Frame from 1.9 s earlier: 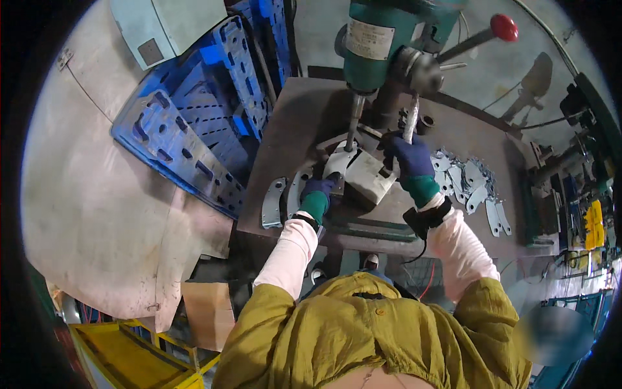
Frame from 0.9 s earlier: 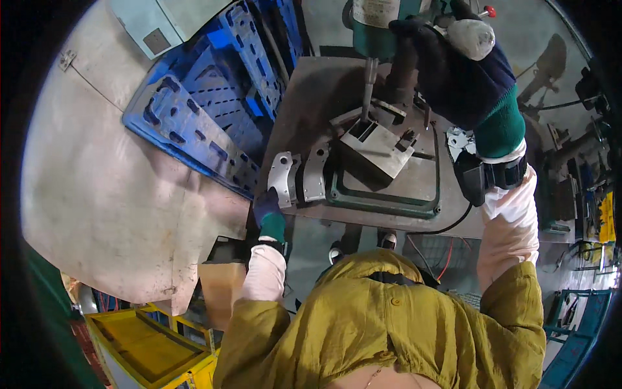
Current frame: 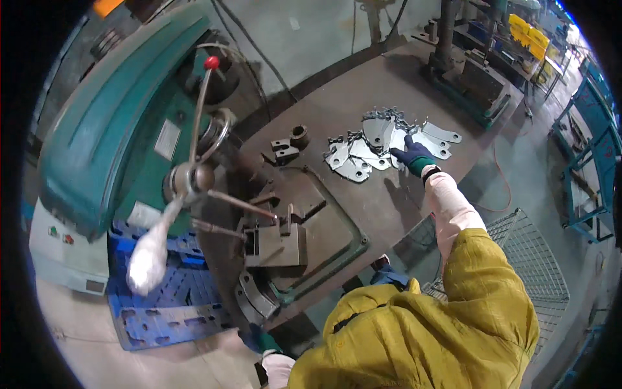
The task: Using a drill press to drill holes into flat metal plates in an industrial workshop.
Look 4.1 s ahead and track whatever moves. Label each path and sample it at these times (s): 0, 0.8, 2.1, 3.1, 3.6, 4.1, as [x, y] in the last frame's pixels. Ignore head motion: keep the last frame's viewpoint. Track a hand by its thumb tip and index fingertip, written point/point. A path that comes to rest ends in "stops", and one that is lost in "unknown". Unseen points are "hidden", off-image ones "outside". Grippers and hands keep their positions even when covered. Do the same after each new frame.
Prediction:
pile of curved metal plates: [381, 144] [382, 146] [395, 150] [382, 160] [379, 165] [344, 206]
left hand: [252, 324]/[241, 326] [295, 326]/[287, 328] [304, 318]/[299, 319] [307, 334]/[305, 333] [298, 335]/[297, 331] [297, 332]/[300, 328]
right hand: [392, 150]/[407, 140] [343, 164]/[341, 144] [383, 125]/[388, 105] [419, 156]/[410, 144] [334, 177]/[332, 174] [337, 153]/[336, 142]

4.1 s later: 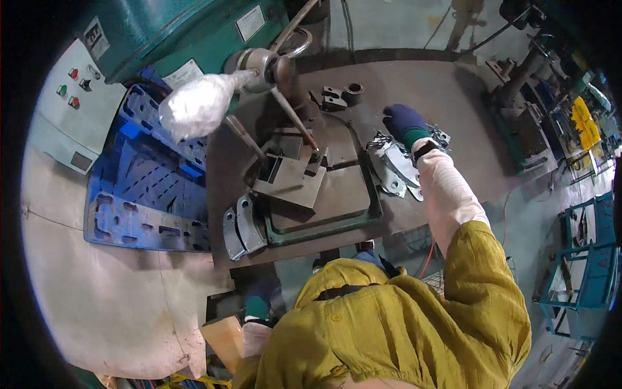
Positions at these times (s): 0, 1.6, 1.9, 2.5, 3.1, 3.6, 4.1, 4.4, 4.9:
three-spoke drill press feed handle: [272, 70] [272, 70] [254, 63] [256, 60] [277, 59] [294, 54] [301, 49] [307, 47] [312, 48]
curved flat metal plate: hidden [272, 205] [273, 189] [271, 181] stops
left hand: [269, 280]/[272, 278] [277, 219]/[278, 215] [281, 202]/[278, 195] [271, 188]/[278, 193] [269, 188]/[275, 189] [270, 189]/[277, 191] [271, 188]/[277, 193] [270, 189]/[279, 195] [268, 193]/[274, 198]
right hand: [386, 123]/[389, 113] [293, 87]/[240, 131] [266, 47]/[201, 104] [227, 50]/[185, 75] [268, 174]/[257, 168] [281, 158]/[279, 153] [289, 143]/[287, 132] [295, 137]/[293, 125] [301, 127]/[302, 111]

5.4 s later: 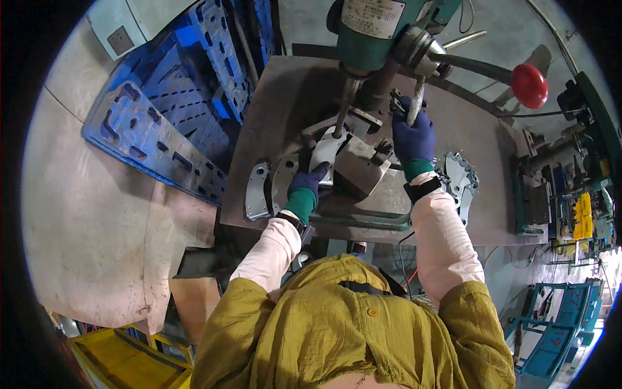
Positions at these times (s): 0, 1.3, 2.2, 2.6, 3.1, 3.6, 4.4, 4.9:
curved flat metal plate: [325, 155] [329, 155] [288, 179] [252, 187] [251, 184] [256, 188] stops
curved flat metal plate: hidden hidden hidden hidden [423, 180] [432, 179] [327, 177] [321, 153]
left hand: [324, 158]/[323, 172] [328, 163]/[314, 154] [273, 197]/[274, 193] [248, 201]/[238, 200] [249, 197]/[234, 195] [293, 191]/[291, 182] [323, 202]/[323, 196] [324, 162]/[321, 167]
right hand: [397, 114]/[404, 103] [419, 90]/[423, 82] [468, 93]/[432, 84] [446, 167]/[425, 171] [418, 206]/[439, 189] [437, 192]/[438, 193] [455, 133]/[410, 124] [483, 31]/[430, 14]

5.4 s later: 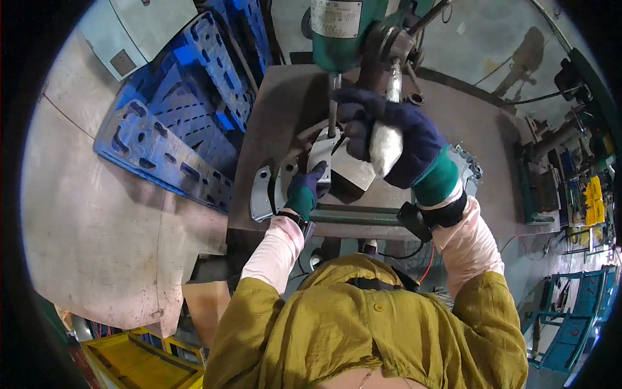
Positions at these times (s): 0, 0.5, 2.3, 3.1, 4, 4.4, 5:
three-spoke drill press feed handle: [397, 45] [403, 50] [423, 61] [403, 45] [392, 47] stops
curved flat metal plate: [321, 155] [323, 155] [324, 158] [325, 155] [254, 191] [259, 186] [261, 190]
left hand: [322, 163]/[319, 167] [323, 160]/[321, 171] [328, 169]/[310, 159] [323, 162]/[317, 164] [250, 205]/[250, 205] [262, 203]/[249, 198] [274, 193]/[270, 182]
right hand: [387, 101]/[343, 94] [372, 130]/[365, 122] [413, 76]/[425, 68] [400, 85]/[361, 85] [422, 172]/[421, 163] [422, 196]/[442, 185] [422, 184]/[431, 177]

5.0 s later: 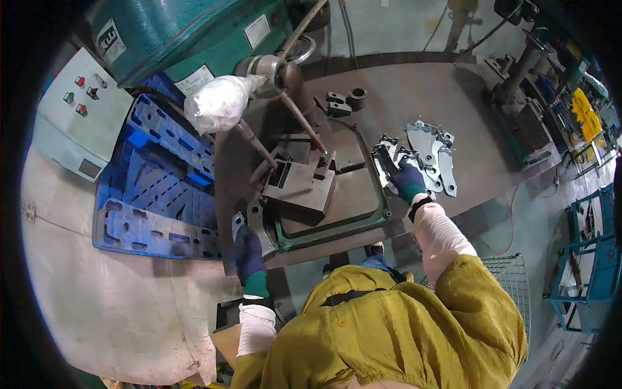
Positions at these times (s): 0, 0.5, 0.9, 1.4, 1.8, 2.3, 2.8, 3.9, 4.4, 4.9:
three-spoke drill press feed handle: [278, 76] [278, 76] [278, 76] [281, 62] [282, 63] [297, 67] [312, 60] [324, 58] [346, 54] [308, 65]
curved flat metal plate: [389, 163] [330, 222] [294, 210] [284, 185] stops
left hand: [250, 236]/[246, 226] [316, 235]/[326, 229] [299, 245]/[302, 229] [288, 196]/[291, 197] [284, 195]/[288, 197] [283, 193]/[287, 196] [286, 196]/[286, 199] [287, 202]/[282, 198] [288, 200]/[273, 194] [288, 197]/[284, 194]
right hand: [392, 177]/[400, 165] [359, 211]/[348, 203] [307, 197]/[295, 175] [278, 43]/[216, 86] [254, 65]/[215, 95] [283, 172]/[270, 154] [305, 142]/[302, 130] [315, 122]/[313, 105] [333, 78]/[342, 66] [294, 155]/[289, 147]

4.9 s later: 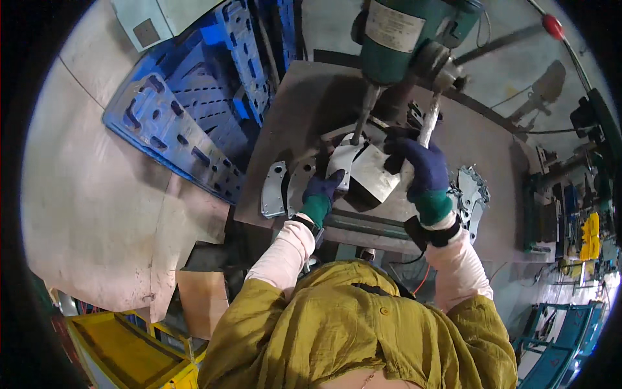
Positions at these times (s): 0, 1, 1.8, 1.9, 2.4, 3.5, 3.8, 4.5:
curved flat metal plate: [342, 160] [272, 183] [273, 181] [271, 186] stops
curved flat metal plate: hidden hidden [448, 193] [446, 194] [473, 198] [335, 163] [336, 159] [339, 159]
left hand: [342, 172]/[332, 167] [269, 195]/[254, 194] [281, 203]/[272, 192] [288, 204]/[283, 194] [383, 227]/[394, 229] [338, 170]/[328, 172] [336, 165]/[324, 164] [340, 169]/[337, 173]
right hand: [404, 142]/[396, 131] [460, 192]/[450, 186] [432, 196]/[438, 194] [433, 196]/[432, 200] [474, 211]/[474, 197] [507, 96]/[448, 85] [476, 64]/[436, 55] [446, 111]/[418, 97]

